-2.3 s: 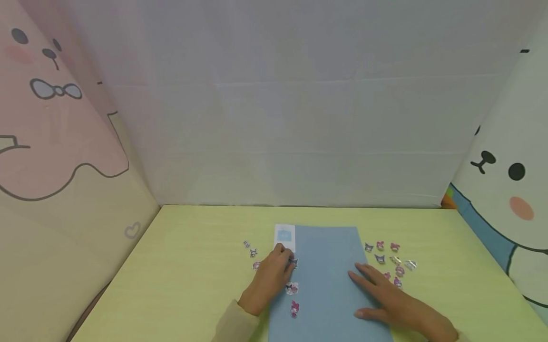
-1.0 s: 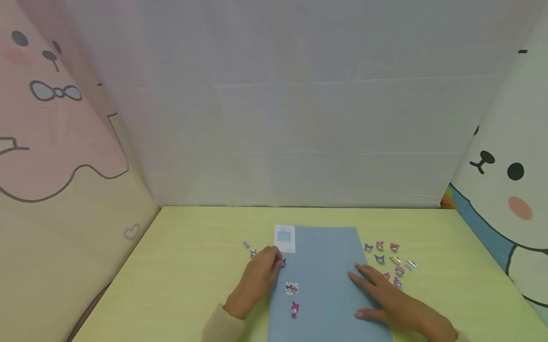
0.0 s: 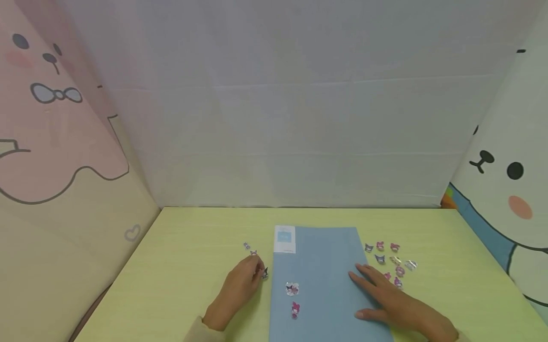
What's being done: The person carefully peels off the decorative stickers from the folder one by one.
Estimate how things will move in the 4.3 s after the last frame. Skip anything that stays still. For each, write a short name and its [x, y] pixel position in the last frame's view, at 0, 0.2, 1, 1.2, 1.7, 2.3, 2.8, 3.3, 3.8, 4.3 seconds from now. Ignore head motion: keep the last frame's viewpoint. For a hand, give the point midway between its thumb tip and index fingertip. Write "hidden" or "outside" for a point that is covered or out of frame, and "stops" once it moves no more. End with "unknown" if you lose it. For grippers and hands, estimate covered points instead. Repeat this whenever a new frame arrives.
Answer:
left hand: [261, 271] [259, 273] [260, 276] [263, 274] [273, 269] [284, 274] [293, 282] [293, 286] [293, 286] [285, 280]

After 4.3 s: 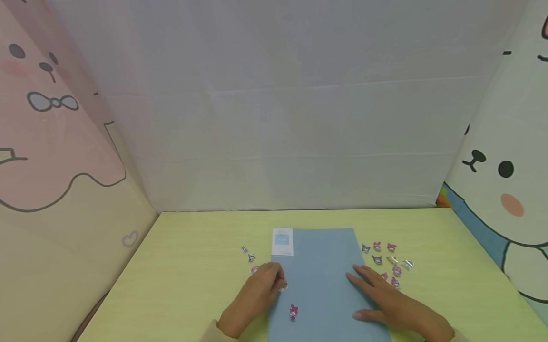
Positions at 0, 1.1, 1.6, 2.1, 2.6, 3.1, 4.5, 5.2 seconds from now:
white and pink two-character sticker: [283, 287] [255, 282] [247, 283] [245, 283] [245, 283] hidden [243, 283] [243, 283]
left hand: [283, 282] [255, 276] [247, 279] [244, 280] [245, 282] [253, 278] [292, 295] [294, 309]

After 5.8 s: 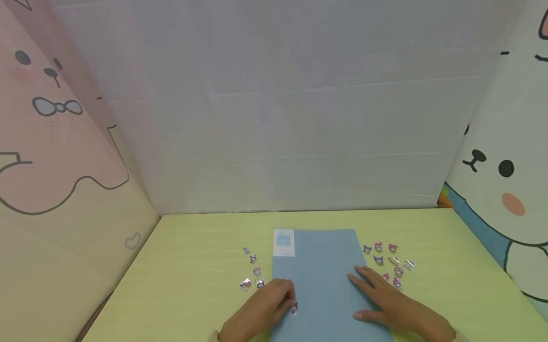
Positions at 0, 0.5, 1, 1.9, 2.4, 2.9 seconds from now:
pink bunny sticker: [294, 309] [283, 300] [272, 293] [254, 282] [247, 279] [241, 275]
left hand: [292, 303] [282, 296] [271, 289] [254, 277] [246, 272] [239, 271]

